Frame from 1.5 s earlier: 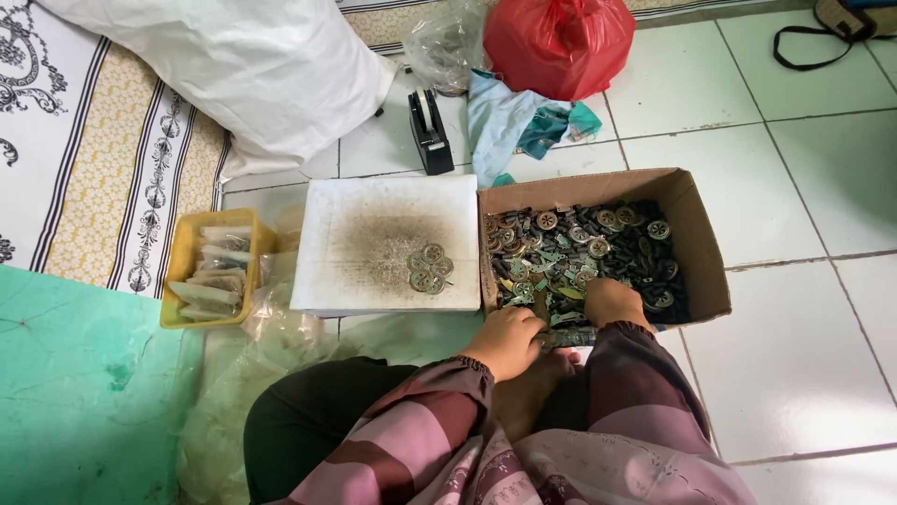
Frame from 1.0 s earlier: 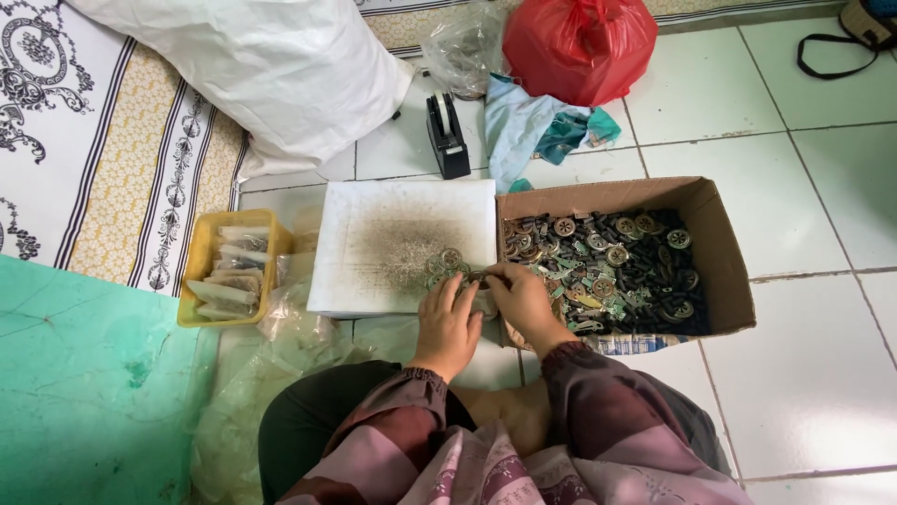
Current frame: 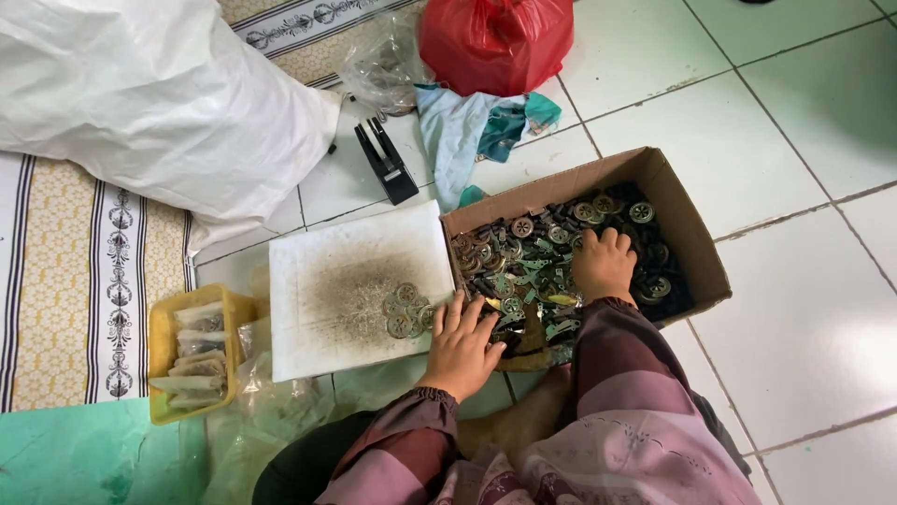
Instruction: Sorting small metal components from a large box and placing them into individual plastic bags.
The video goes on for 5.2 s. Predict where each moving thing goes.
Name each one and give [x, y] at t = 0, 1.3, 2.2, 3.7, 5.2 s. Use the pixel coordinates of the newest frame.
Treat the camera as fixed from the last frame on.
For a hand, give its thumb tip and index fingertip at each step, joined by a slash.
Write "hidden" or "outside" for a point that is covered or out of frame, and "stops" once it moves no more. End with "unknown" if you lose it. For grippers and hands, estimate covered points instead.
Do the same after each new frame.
left hand: [503, 340]/[493, 316] [432, 334]/[421, 308] [494, 349]/[496, 323] [487, 347]/[477, 318] [435, 437]/[426, 409]
right hand: [580, 253]/[590, 242] [435, 289]/[434, 279] [557, 272]/[558, 267] [521, 252]/[515, 246] [504, 356]/[498, 340]

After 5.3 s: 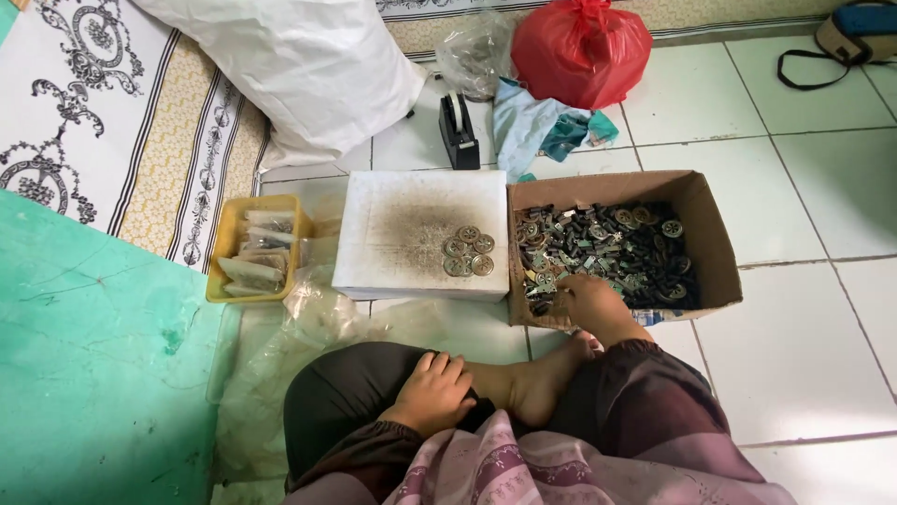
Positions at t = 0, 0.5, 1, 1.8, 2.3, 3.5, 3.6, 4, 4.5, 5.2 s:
small clear plastic bag: hidden hidden hidden hidden hidden [341, 319] [341, 317] [484, 334] [494, 353] [485, 346]
left hand: [473, 402]/[466, 373] [474, 391]/[468, 372] [470, 383]/[465, 367] [471, 326]/[463, 298] [378, 306]/[372, 301] [318, 321]/[312, 307] [316, 327]/[311, 308] [427, 345]/[452, 338] [467, 325]/[466, 331] [447, 354]/[452, 342]
right hand: [567, 295]/[560, 284] [545, 284]/[556, 283] [551, 284]/[553, 281] [478, 281]/[484, 269] [461, 310]/[456, 304] [370, 316]/[362, 306] [376, 313]/[369, 299] [516, 302]/[516, 291] [536, 371]/[541, 328] [535, 347]/[534, 339]

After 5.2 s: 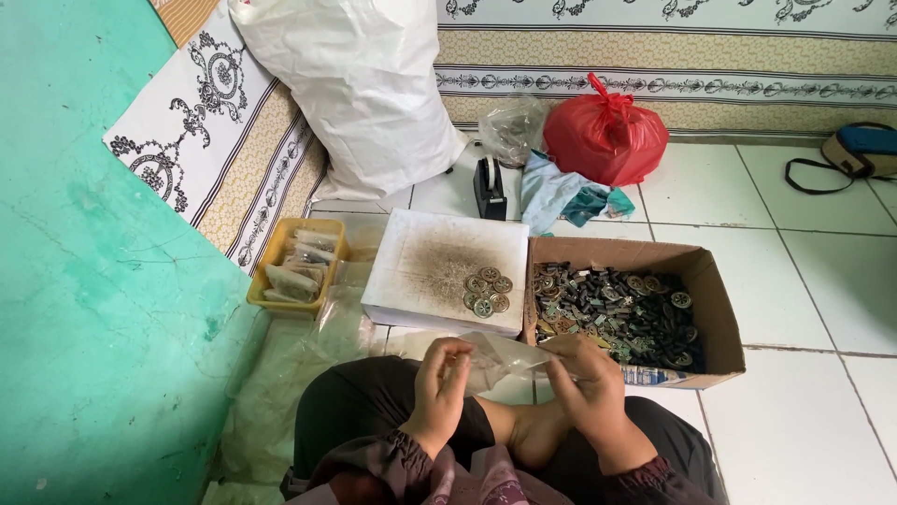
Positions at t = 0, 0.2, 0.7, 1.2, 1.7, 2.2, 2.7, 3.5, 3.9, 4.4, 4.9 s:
small clear plastic bag: [502, 356] [512, 340] [550, 351] [550, 350] [525, 377] [505, 379] [475, 363] [485, 365] [506, 370] [487, 389] [496, 381]
greenish round metal piece: [484, 307] [484, 307] [484, 307] [484, 307] [484, 307] [484, 307] [484, 307] [505, 286] [532, 339] hidden hidden
left hand: [467, 360]/[472, 351] [478, 367]/[449, 309] [481, 358]/[476, 358] [551, 366]/[575, 347] [514, 387]/[514, 378] [500, 378]/[492, 378] [453, 365]/[467, 350] [455, 365]/[470, 352] [480, 364]/[498, 349] [460, 383]/[479, 364] [467, 376]/[486, 355]
right hand: [546, 362]/[546, 354] [570, 350]/[567, 343] [633, 328]/[625, 330] [577, 351]/[576, 350] [539, 388]/[543, 369] [522, 416]/[516, 403] [492, 372]/[489, 363] [510, 288]/[514, 287] [531, 345]/[538, 339] [512, 316]/[515, 302] [504, 321]/[509, 309]

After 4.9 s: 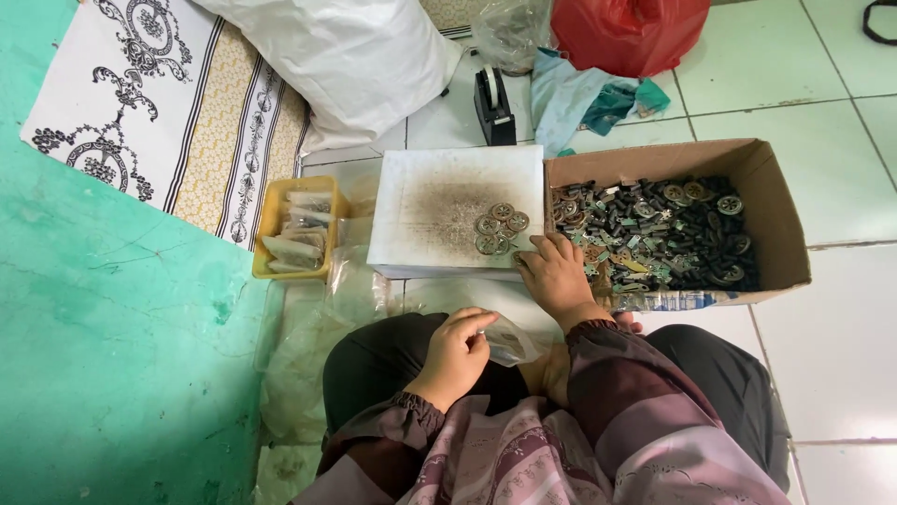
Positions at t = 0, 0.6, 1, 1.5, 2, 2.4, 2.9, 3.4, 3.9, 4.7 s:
small clear plastic bag: [510, 341] [494, 304] [474, 332] [474, 308] [488, 313] [486, 322] [472, 313] [497, 318] [467, 310] [491, 318]
left hand: [479, 337]/[497, 314] [459, 302]/[482, 276] [453, 327]/[475, 302] [452, 303]/[468, 281] [461, 311]/[477, 286] [461, 320]/[476, 294] [442, 312]/[454, 282] [465, 314]/[481, 286] [454, 303]/[463, 279] [469, 329]/[480, 302]
right hand: [519, 269]/[524, 256] [533, 239]/[531, 234] [489, 253]/[507, 236] [484, 257]/[491, 250] [504, 270]/[515, 239] [515, 258]/[523, 254] [496, 255]/[498, 248] [529, 243]/[536, 236] [472, 296]/[476, 291] [513, 247]/[528, 232]

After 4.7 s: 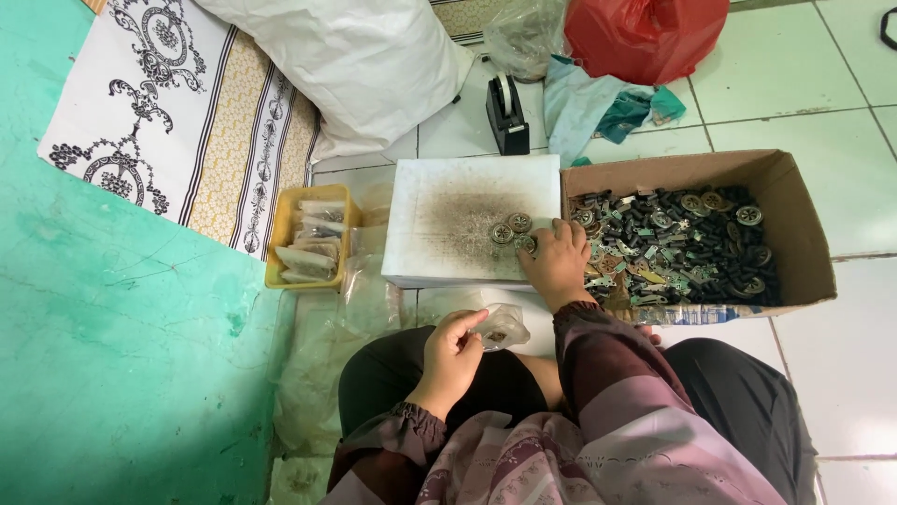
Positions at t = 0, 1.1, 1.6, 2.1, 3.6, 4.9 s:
small clear plastic bag: [500, 328] [497, 337] [500, 339] [502, 327] [504, 339] [499, 349]
left hand: [478, 340]/[489, 313] [472, 346]/[482, 322] [478, 348]/[488, 324] [484, 331]/[494, 307] [480, 353]/[491, 325] [478, 358]/[488, 333]
right hand: [520, 253]/[535, 238] [491, 252]/[487, 238] [509, 252]/[504, 243] [513, 301]/[503, 305] [531, 259]/[531, 250] [513, 309]/[506, 298]

